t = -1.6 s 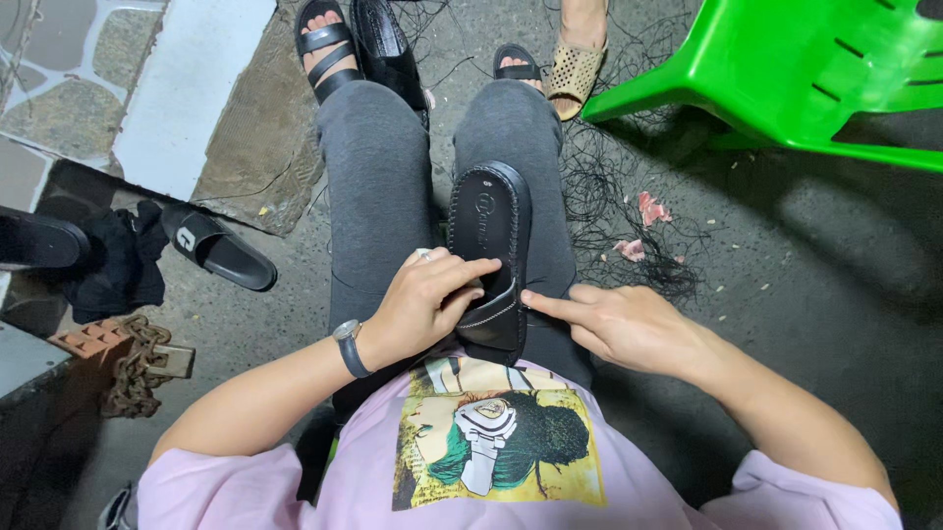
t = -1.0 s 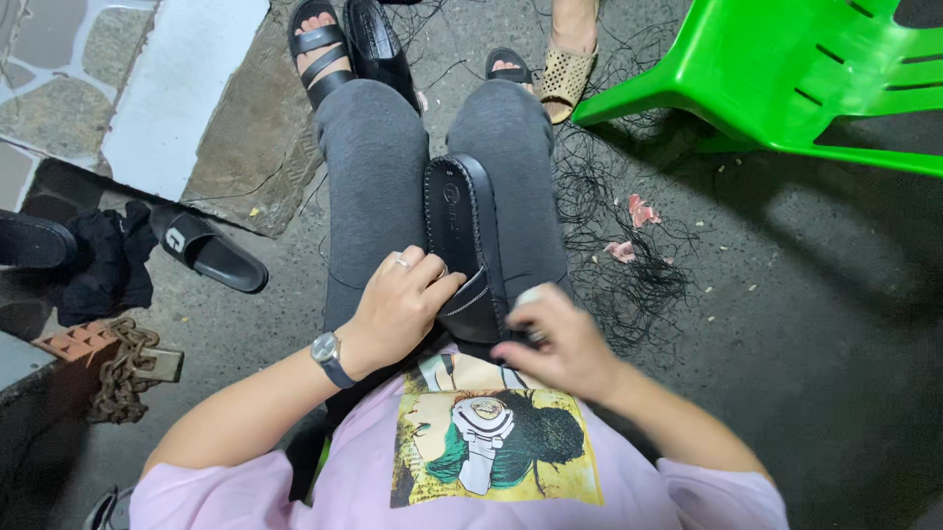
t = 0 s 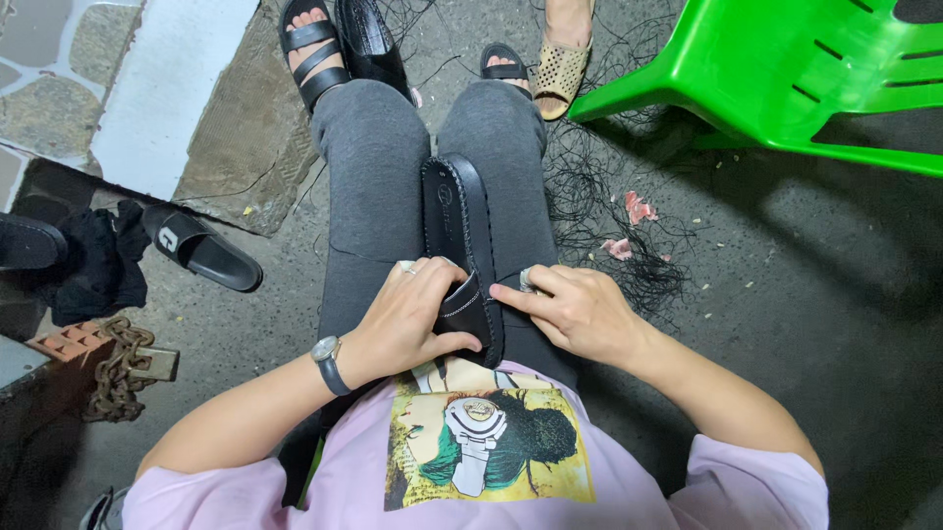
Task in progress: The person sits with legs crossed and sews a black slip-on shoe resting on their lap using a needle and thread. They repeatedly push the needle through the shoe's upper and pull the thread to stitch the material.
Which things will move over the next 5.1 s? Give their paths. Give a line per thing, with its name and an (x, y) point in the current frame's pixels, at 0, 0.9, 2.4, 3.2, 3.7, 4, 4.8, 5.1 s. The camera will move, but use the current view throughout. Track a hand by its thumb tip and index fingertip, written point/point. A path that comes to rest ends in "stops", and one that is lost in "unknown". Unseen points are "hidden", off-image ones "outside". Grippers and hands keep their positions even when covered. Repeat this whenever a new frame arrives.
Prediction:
black slip-on sandal with stitched edge: (463, 259) (461, 262) (487, 259) (461, 254) (465, 260) (460, 259) (445, 258) (445, 258)
wooden-handled sewing awl: (508, 300) hidden hidden hidden (501, 303) (606, 295) (554, 307) (532, 312)
black sewing thread: (507, 277) hidden hidden hidden hidden (533, 291) (528, 323) (514, 273)
left hand: (477, 349)/(468, 280) (494, 342)/(468, 278) (411, 336)/(413, 302) (454, 305)/(469, 310) (461, 305)/(464, 277) (452, 287)/(464, 281) (322, 263)/(348, 261) (385, 265)/(377, 260)
right hand: (526, 308)/(496, 292) (499, 302)/(501, 293) (531, 317)/(527, 298) (504, 316)/(495, 293) (501, 319)/(499, 297) (626, 307)/(581, 268) (702, 266)/(693, 255) (604, 273)/(593, 227)

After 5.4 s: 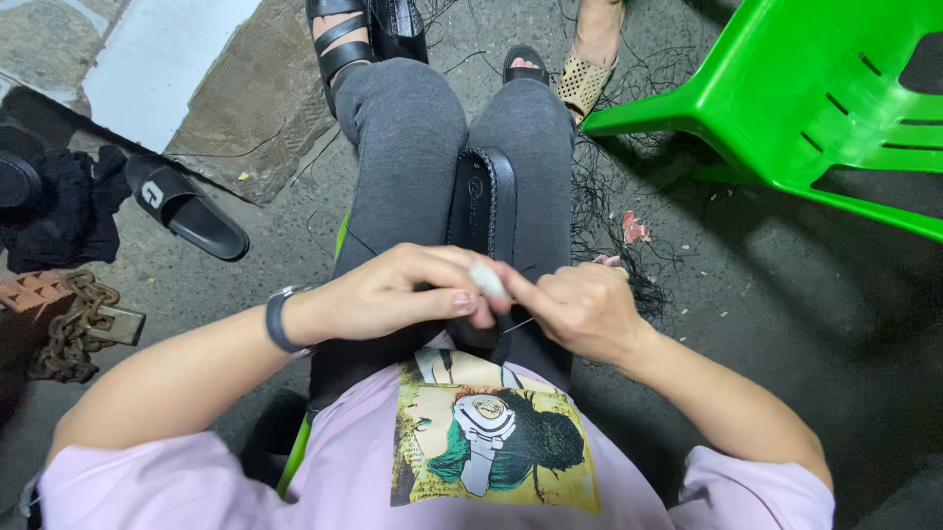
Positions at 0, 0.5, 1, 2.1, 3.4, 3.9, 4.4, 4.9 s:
wooden-handled sewing awl: (530, 319) (521, 301) hidden (528, 306) (532, 309) (580, 348) (932, 395) (550, 304)
black sewing thread: (522, 271) (410, 246) hidden hidden (514, 282) (543, 285) (543, 332) (421, 274)
left hand: (476, 305)/(478, 326) (399, 228)/(402, 195) (503, 327)/(499, 236) (442, 265)/(450, 280) (462, 244)/(473, 233) (460, 243)/(471, 232) (179, 169)/(167, 113) (429, 284)/(401, 289)
right hand: (529, 297)/(500, 274) (536, 313)/(508, 284) (523, 300)/(511, 288) (519, 316)/(509, 290) (535, 310)/(530, 276) (593, 300)/(586, 301) outside (517, 323)/(523, 254)

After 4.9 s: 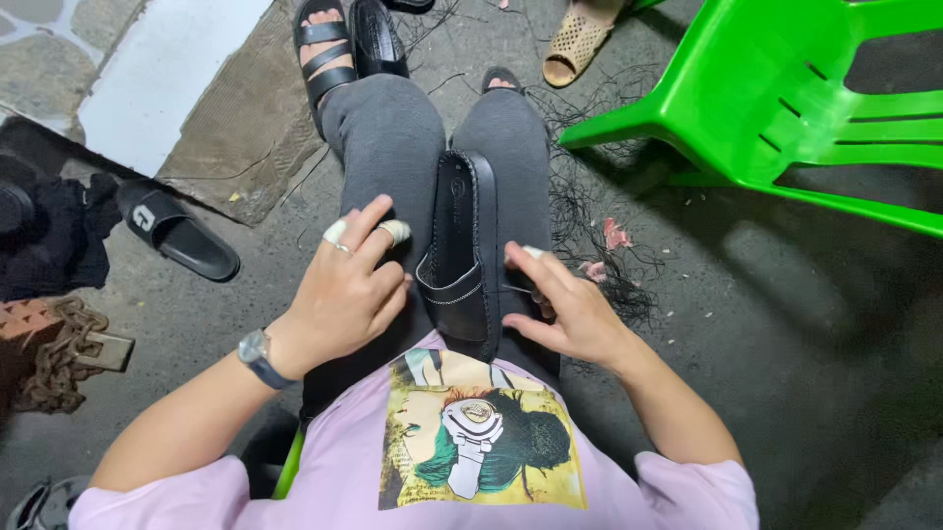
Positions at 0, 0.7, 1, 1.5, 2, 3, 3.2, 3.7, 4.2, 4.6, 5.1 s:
black slip-on sandal with stitched edge: (463, 256) (465, 253) (470, 252) (476, 250) (522, 283) (481, 249) (479, 254) (477, 247) (474, 250) (481, 256) (485, 250)
wooden-handled sewing awl: (535, 296) (514, 289) (510, 286) hidden hidden hidden hidden hidden hidden hidden hidden
black sewing thread: (411, 274) (402, 249) (375, 247) (375, 247) (375, 247) hidden hidden hidden hidden hidden hidden
left hand: (418, 280)/(392, 286) (366, 210)/(367, 191) (477, 339)/(473, 258) (494, 338)/(475, 267) (489, 371)/(480, 230) (485, 288)/(491, 288) (488, 291)/(484, 297) (464, 261)/(470, 260) (460, 276)/(464, 256) (467, 259)/(444, 234) (475, 283)/(464, 247)
right hand: (505, 317)/(507, 249) (522, 298)/(495, 270) (527, 293)/(497, 283) (516, 298)/(497, 284) (547, 330)/(548, 322) (523, 302)/(513, 285) (520, 304)/(511, 287) (517, 299)/(516, 285) (518, 307)/(513, 280) (515, 308)/(507, 282) (511, 302)/(505, 280)

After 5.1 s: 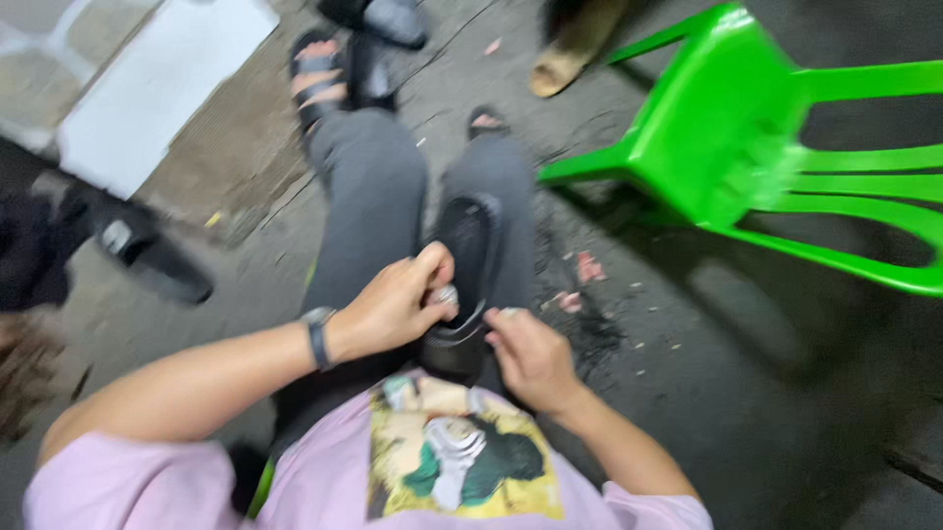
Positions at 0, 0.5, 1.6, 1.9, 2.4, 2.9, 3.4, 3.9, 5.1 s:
black slip-on sandal with stitched edge: (463, 287) (457, 291) (445, 282) (442, 282) (442, 282) (445, 272) (448, 279) (443, 271) (439, 288)
wooden-handled sewing awl: hidden hidden (499, 347) (647, 349) (492, 321) (490, 316) (476, 313) (473, 304) hidden
black sewing thread: hidden hidden hidden (500, 308) (450, 296) (392, 281) (361, 249) (361, 249) hidden
left hand: (453, 318)/(443, 284) (447, 316)/(455, 302) (400, 287)/(435, 272) (353, 271)/(386, 268) (403, 299)/(381, 302) (374, 188)/(383, 219) (454, 359)/(449, 280) (453, 345)/(450, 273) (419, 301)/(435, 306)
right hand: (486, 337)/(481, 315) (505, 339)/(482, 311) (493, 345)/(484, 337) (630, 341)/(629, 338) (487, 330)/(478, 294) (481, 304)/(454, 281) (499, 321)/(472, 306) (495, 315)/(471, 301) (467, 328)/(474, 322)

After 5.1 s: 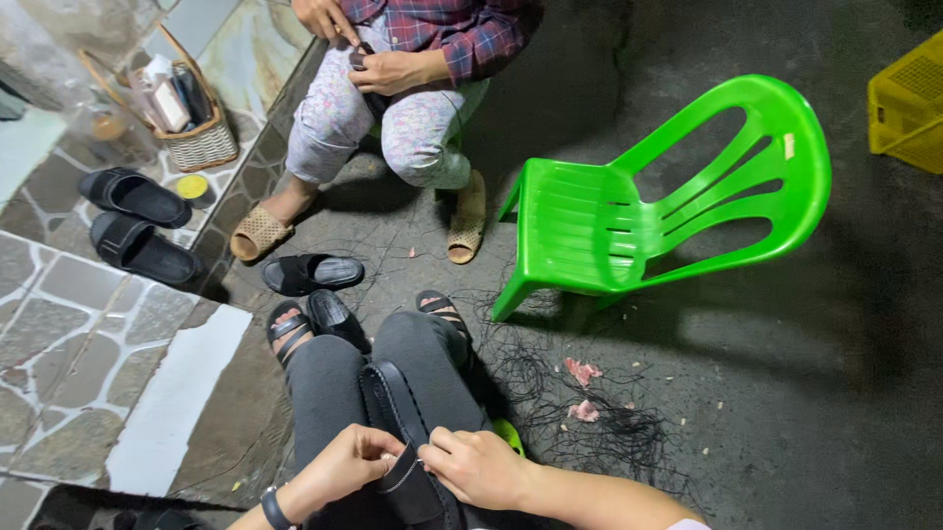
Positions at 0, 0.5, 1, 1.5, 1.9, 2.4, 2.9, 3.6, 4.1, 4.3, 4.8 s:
black slip-on sandal with stitched edge: (405, 446) (414, 449) (409, 447) (412, 445) (412, 445) (403, 436) (394, 443) (398, 440) (393, 440) (389, 434) (410, 430)
wooden-handled sewing awl: hidden hidden (442, 460) (517, 447) (526, 435) (485, 474) (465, 464) (438, 450) (428, 454) (434, 453) hidden
black sewing thread: hidden (469, 484) (472, 469) (475, 454) (350, 473) (463, 441) (471, 484) (396, 477) (343, 472) (338, 470) (327, 463)
left hand: (397, 467)/(412, 465) (405, 466)/(415, 465) (372, 465)/(388, 451) (280, 481)/(299, 458) (262, 492)/(274, 452) (413, 489)/(407, 440) (359, 491)/(359, 489) (358, 471)/(351, 490) (297, 426)/(297, 433) (374, 484)/(360, 426) (445, 494)/(414, 438)
right hand: (427, 468)/(433, 461) (499, 442)/(458, 430) (445, 473)/(445, 458) (493, 460)/(485, 454) (496, 445)/(481, 427) (460, 483)/(464, 492) (483, 463)/(486, 463) (437, 457)/(415, 433) (435, 459)/(409, 440) (450, 451)/(424, 446) (465, 451)/(435, 441)

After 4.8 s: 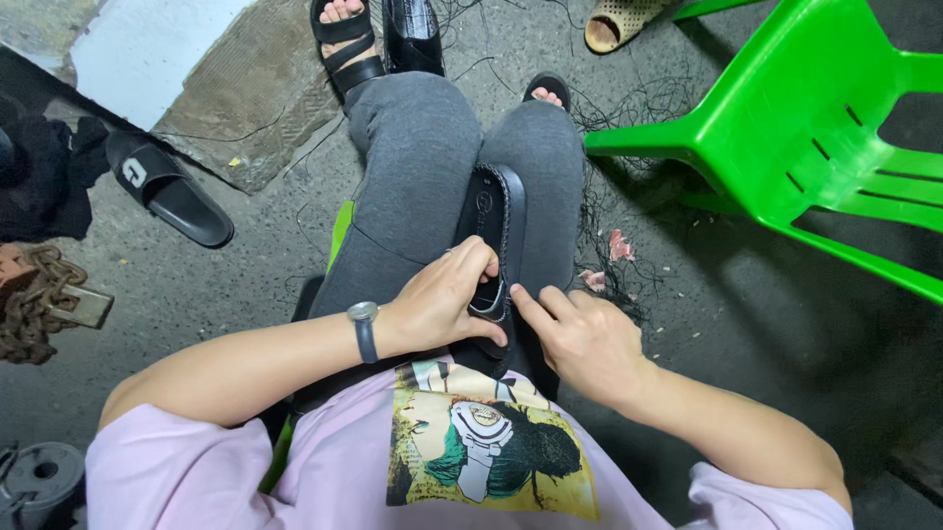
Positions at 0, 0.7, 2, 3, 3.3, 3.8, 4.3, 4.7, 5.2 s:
black slip-on sandal with stitched edge: (491, 262) (559, 276) (497, 268) (489, 278) (492, 281) (489, 274) (504, 266) (489, 282) (476, 268)
wooden-handled sewing awl: hidden hidden hidden (522, 316) (518, 306) (605, 386) (549, 347) (506, 318) hidden
black sewing thread: (383, 244) (340, 233) hidden hidden hidden (542, 294) hidden hidden hidden
left hand: (502, 349)/(494, 276) (545, 304)/(535, 288) (490, 299)/(504, 282) (449, 276)/(482, 265) (454, 275)/(487, 266) (448, 279)/(470, 278) (441, 258)/(449, 242) (478, 265)/(476, 291) (386, 205)/(389, 169)
right hand: (542, 321)/(514, 291) (557, 331)/(558, 325) (573, 327)/(544, 290) (523, 325)/(520, 319) (520, 319)/(518, 311) (585, 380)/(579, 381) (573, 318)/(580, 275) (517, 293)/(488, 268) (564, 297)/(561, 263)

